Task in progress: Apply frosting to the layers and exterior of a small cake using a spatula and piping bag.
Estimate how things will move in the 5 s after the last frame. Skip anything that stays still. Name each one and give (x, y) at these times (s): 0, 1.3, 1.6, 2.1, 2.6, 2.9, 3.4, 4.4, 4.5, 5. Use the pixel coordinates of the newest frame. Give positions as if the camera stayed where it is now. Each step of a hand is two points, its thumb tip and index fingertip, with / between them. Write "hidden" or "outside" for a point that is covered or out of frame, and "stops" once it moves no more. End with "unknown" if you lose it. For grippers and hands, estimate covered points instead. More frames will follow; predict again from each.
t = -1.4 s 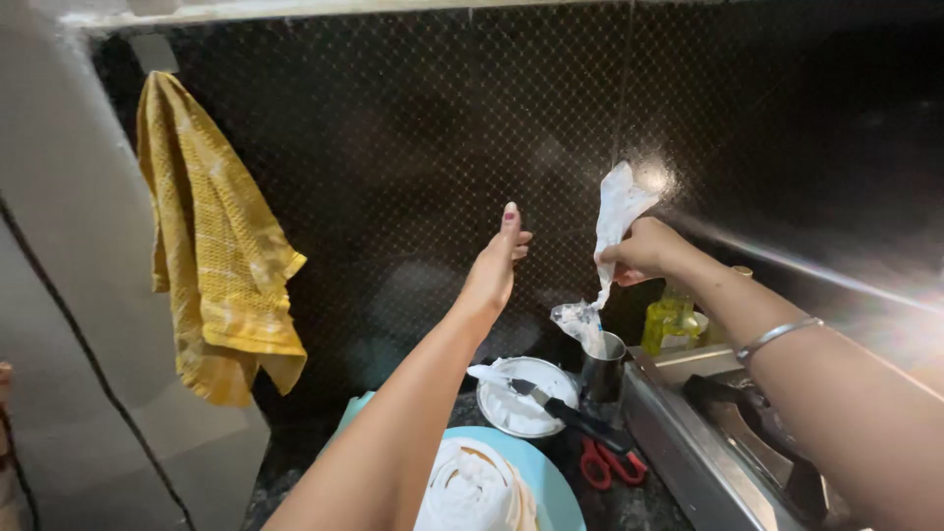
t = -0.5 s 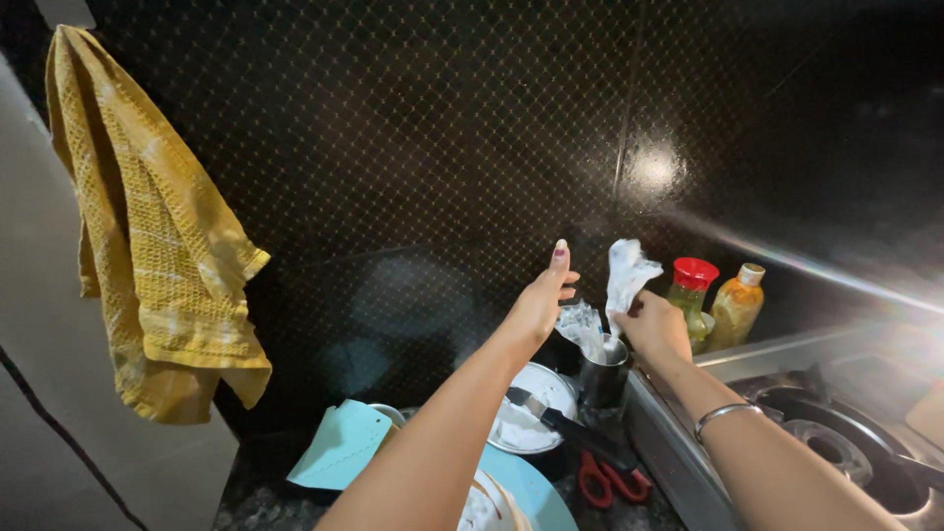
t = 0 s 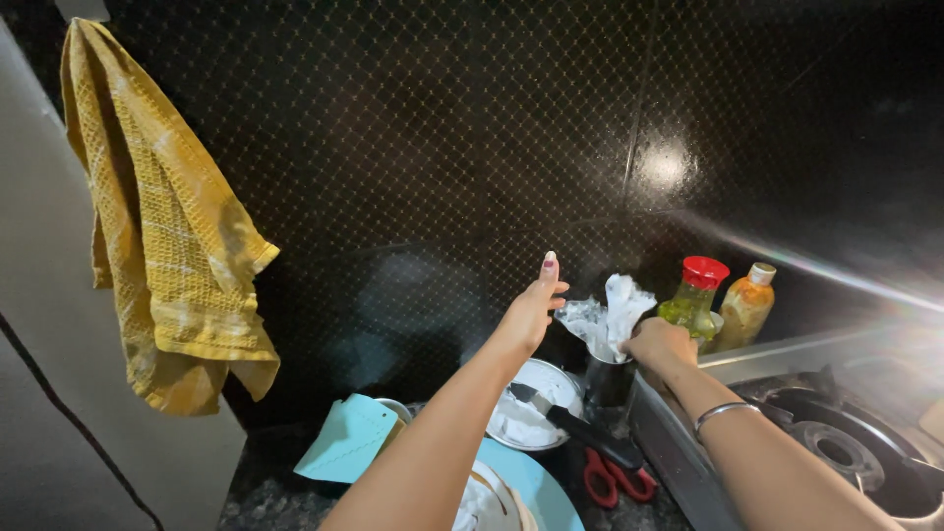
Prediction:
white piping bag: (624, 311) (617, 342) stops
black-handled icing spatula: (556, 414) (518, 390) (520, 364) (555, 394) (543, 449) (534, 482) (539, 512) (542, 506) outside outside
light blue cake turntable: (509, 506) (509, 506) (509, 506) (509, 506) (473, 507) (467, 503) (466, 497) stops
small frosted layer cake: (491, 506) (491, 506) (491, 506) (491, 506) (458, 478) (456, 484) (460, 478) stops
left hand: (547, 261)/(562, 283) (405, 307)/(437, 316) (394, 315)/(426, 321) (328, 375)/(366, 376) (328, 434)/(363, 428) (328, 456)/(357, 455) (334, 463)/(376, 469) (350, 487)/(371, 515) (357, 494)/outside (358, 509)/outside
right hand: (620, 349)/(639, 342) (541, 413)/(538, 383) (540, 397)/(540, 384) (555, 409)/(560, 408) (567, 452)/(542, 436) (551, 477)/(535, 451) (549, 508)/(523, 479) (558, 503)/(541, 479) (541, 526)/(523, 497) (544, 525)/(525, 495)

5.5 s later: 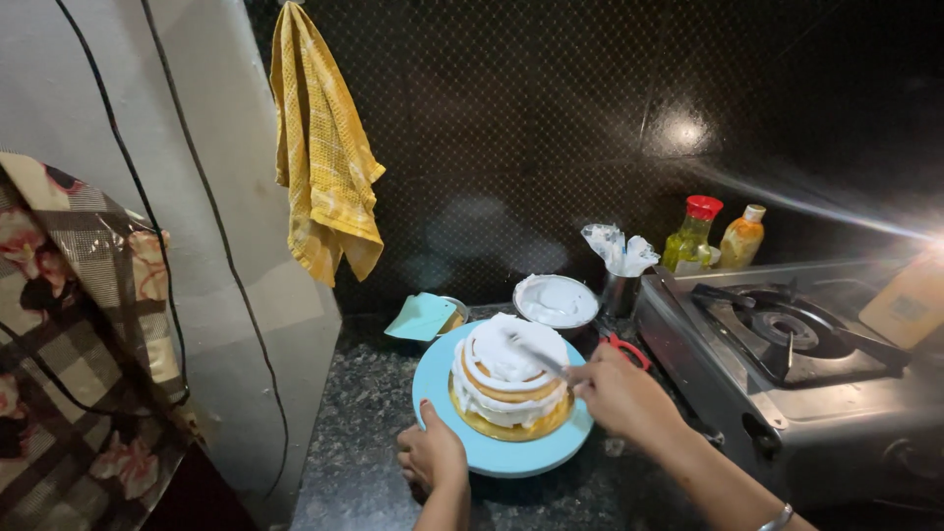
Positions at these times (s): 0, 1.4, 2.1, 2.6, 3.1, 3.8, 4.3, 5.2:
left hand: (425, 401)/(418, 433) (413, 403)/(429, 417) (404, 411)/(442, 430) (416, 408)/(439, 429) (428, 418)/(467, 457) (425, 411)/(449, 440) (434, 419)/(472, 447) (465, 426)/(509, 455)

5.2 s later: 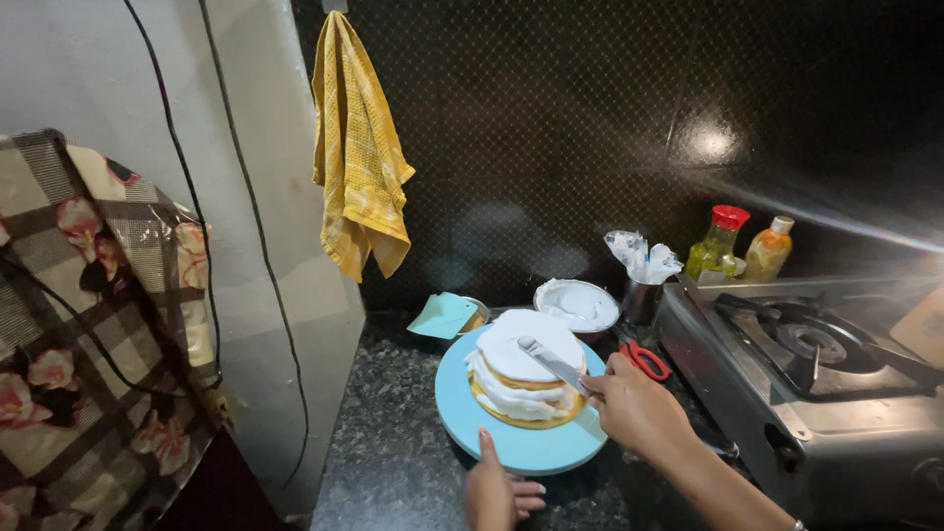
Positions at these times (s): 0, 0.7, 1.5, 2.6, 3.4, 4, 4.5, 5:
black-handled icing spatula: (581, 383) (576, 386) (586, 386) (586, 388) (583, 391) (594, 393) (600, 395) (600, 399)
left hand: (479, 430)/(521, 462) (455, 439)/(484, 451) (497, 443)/(528, 466) (444, 405)/(472, 437) (420, 377)/(444, 397) (462, 419)/(472, 445) (440, 391)/(454, 420) (465, 415)/(470, 467)
right hand: (596, 401)/(584, 382) (592, 403)/(578, 385) (599, 402)/(590, 384) (604, 407)/(586, 385) (604, 414)/(586, 388) (612, 416)/(596, 391) (621, 419)/(603, 393) (619, 422)/(604, 398)

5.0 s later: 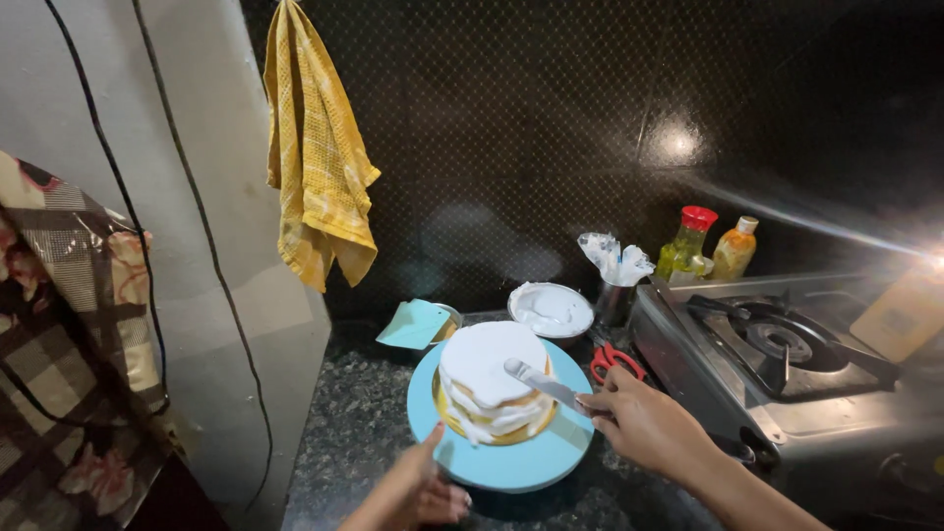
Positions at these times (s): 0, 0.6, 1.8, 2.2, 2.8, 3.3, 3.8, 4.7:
left hand: (438, 423)/(445, 476) (414, 412)/(422, 444) (439, 418)/(439, 452) (434, 425)/(437, 464) (472, 451)/(465, 483) (448, 427)/(444, 456) (465, 445)/(456, 465) (471, 457)/(468, 465)

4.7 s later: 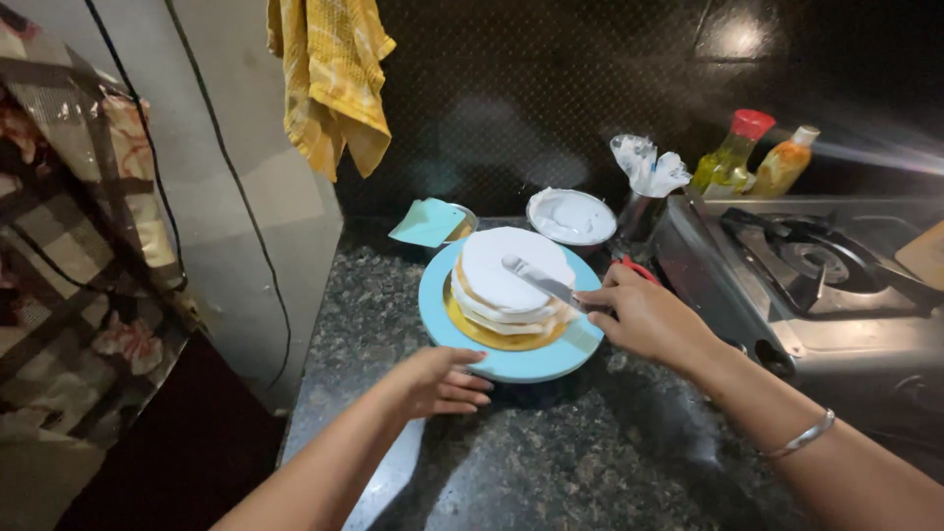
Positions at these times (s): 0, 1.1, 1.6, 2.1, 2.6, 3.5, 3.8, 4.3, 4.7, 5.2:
black-handled icing spatula: (572, 298) (575, 296) (578, 297) (580, 297) (580, 296) (608, 223) (597, 168) (613, 168) (621, 162) (611, 131)
small frosted layer cake: (510, 285) (521, 275) (511, 277) (511, 283) (519, 287) (529, 268) stops
left hand: (477, 355)/(473, 363) (468, 328)/(462, 340) (497, 351)/(481, 358) (516, 371)/(496, 389) (490, 350)/(478, 365) (483, 212)/(497, 217) (601, 215)/(612, 257) (617, 222)/(598, 237) (622, 226)/(604, 239) (611, 200)/(605, 232)
right hand: (590, 319)/(581, 299) (598, 321)/(585, 293) (599, 318)/(586, 297) (600, 320)/(580, 293) (602, 320)/(585, 294) (615, 199)/(600, 189) (607, 144)/(594, 127) (618, 171)/(590, 172) (621, 166)/(597, 167) (613, 127)/(588, 124)

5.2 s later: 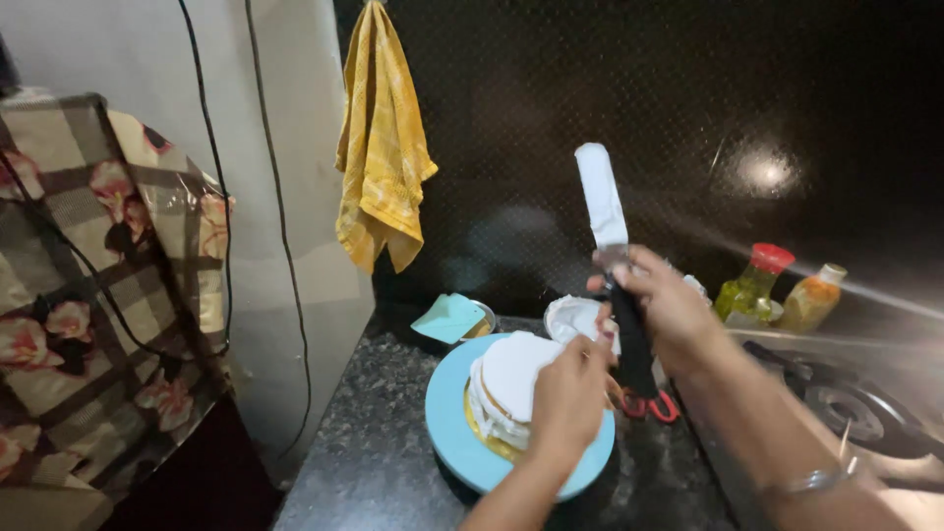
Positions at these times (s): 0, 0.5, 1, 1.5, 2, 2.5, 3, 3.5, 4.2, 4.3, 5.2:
black-handled icing spatula: (618, 270) (622, 255) (556, 281) (544, 277) (530, 282) (513, 294) (517, 294) (515, 296) (501, 303) (502, 299) (500, 307)
light blue cake turntable: (518, 417) (550, 417) (560, 411) (566, 409) (551, 404) stops
small frosted layer cake: (521, 391) (560, 389) (568, 386) (575, 388) (559, 382) (556, 383) (556, 378) (552, 378) stops
left hand: (611, 337)/(607, 363) (449, 356)/(459, 374) (465, 347)/(473, 359) (467, 343)/(480, 362) (457, 346)/(472, 362) (449, 348)/(455, 362) (440, 345)/(453, 358) (447, 346)/(463, 361) (443, 345)/(460, 357) (448, 352)/(462, 372) (437, 349)/(449, 367)
right hand: (619, 268)/(598, 260) (630, 256)/(617, 255) (555, 285)/(568, 283) (541, 270)/(555, 269) (537, 277)/(543, 276) (517, 295)/(524, 288) (524, 301)/(529, 296) (517, 309)/(525, 306) (517, 319)/(512, 314) (515, 307)/(516, 305) (517, 327)/(515, 324)

